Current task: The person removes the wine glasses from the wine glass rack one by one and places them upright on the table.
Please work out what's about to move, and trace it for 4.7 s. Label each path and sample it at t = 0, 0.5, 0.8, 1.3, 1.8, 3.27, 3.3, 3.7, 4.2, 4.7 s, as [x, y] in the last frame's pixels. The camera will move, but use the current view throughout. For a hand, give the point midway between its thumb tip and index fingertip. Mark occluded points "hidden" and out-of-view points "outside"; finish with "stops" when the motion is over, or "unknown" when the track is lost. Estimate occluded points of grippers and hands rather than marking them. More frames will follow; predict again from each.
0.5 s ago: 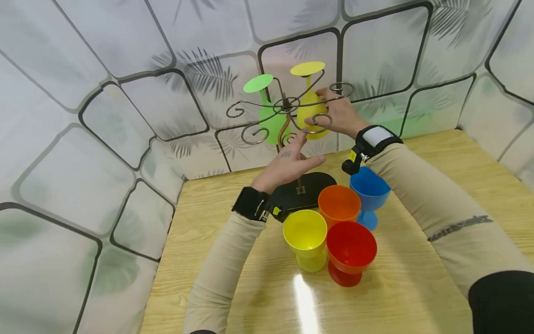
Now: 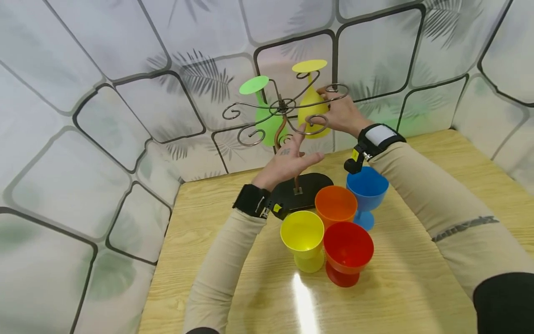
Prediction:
left hand: [313, 137] [315, 136] [314, 137] [316, 135] [314, 136] [310, 131] [309, 131] [310, 129] [312, 128] [315, 127]

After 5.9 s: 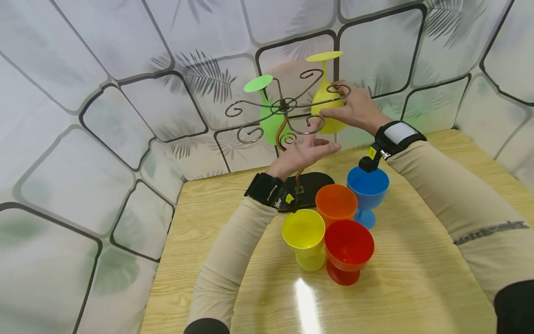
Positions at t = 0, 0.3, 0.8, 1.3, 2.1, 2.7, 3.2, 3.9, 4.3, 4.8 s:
yellow plastic wine glass: [328, 100] [332, 102] [344, 103] [349, 108] [356, 121] [361, 130] [362, 145] [360, 162] [358, 164] [357, 167]
left hand: [329, 130] [331, 133] [332, 138] [332, 142] [336, 154] [339, 165] [339, 163] [348, 172] [347, 173] [344, 173]
right hand: [325, 98] [331, 98] [343, 99] [350, 103] [356, 118] [360, 128] [363, 144] [360, 160] [377, 155] [381, 197]

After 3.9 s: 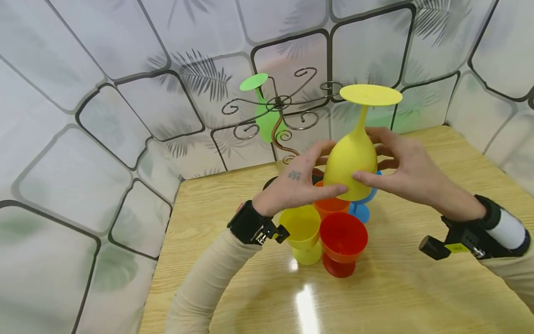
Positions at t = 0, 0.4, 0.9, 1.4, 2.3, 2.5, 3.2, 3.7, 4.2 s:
yellow plastic wine glass: [353, 156] [351, 157] [349, 159] [354, 162] [369, 191] [371, 195] [384, 194] [378, 204] [374, 207]
left hand: [342, 166] [341, 167] [338, 167] [340, 169] [346, 180] [343, 184] [342, 187] [346, 196] [353, 206]
right hand: [353, 154] [369, 148] [373, 187] [352, 203] [354, 215] [361, 213] [382, 193] [382, 199] [377, 204]

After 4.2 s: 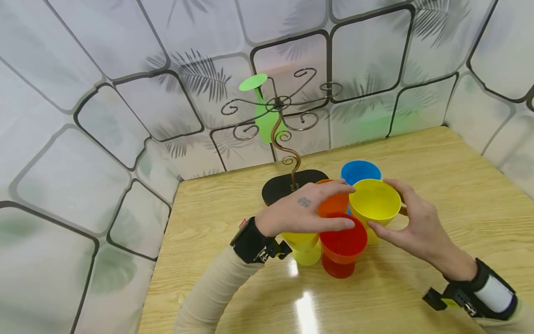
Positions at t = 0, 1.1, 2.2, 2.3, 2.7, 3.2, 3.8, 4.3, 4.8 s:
left hand: [353, 207] [353, 212] [257, 148] [257, 144] [259, 132] [263, 121] [264, 117] [265, 116] [270, 115]
right hand: [377, 204] [373, 210] [358, 177] [352, 175] [325, 170] [315, 171] [309, 175] [308, 176] [312, 179]

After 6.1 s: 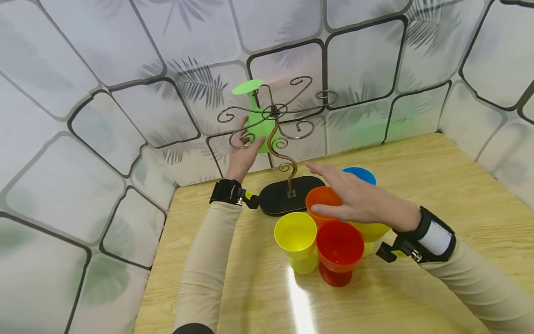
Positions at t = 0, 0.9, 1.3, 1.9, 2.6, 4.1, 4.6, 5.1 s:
green plastic wine glass: [259, 122] [241, 131] [236, 135] [230, 145] [229, 155] [253, 180] [270, 185] [281, 190]
left hand: [256, 127] [238, 135] [232, 140] [226, 149] [224, 160] [242, 180] [259, 182] [268, 182]

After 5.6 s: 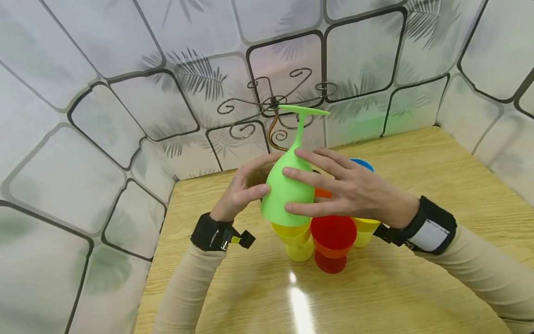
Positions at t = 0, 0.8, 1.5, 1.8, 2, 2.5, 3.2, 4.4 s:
green plastic wine glass: [290, 178] [311, 182] [324, 173] [330, 170] [340, 164] [362, 162] [393, 162] [396, 182]
left hand: [280, 169] [296, 170] [292, 172] [295, 169] [301, 165] [324, 162] [339, 166] [296, 174]
right hand: [297, 196] [313, 198] [323, 188] [330, 184] [342, 177] [368, 171] [399, 164] [400, 178]

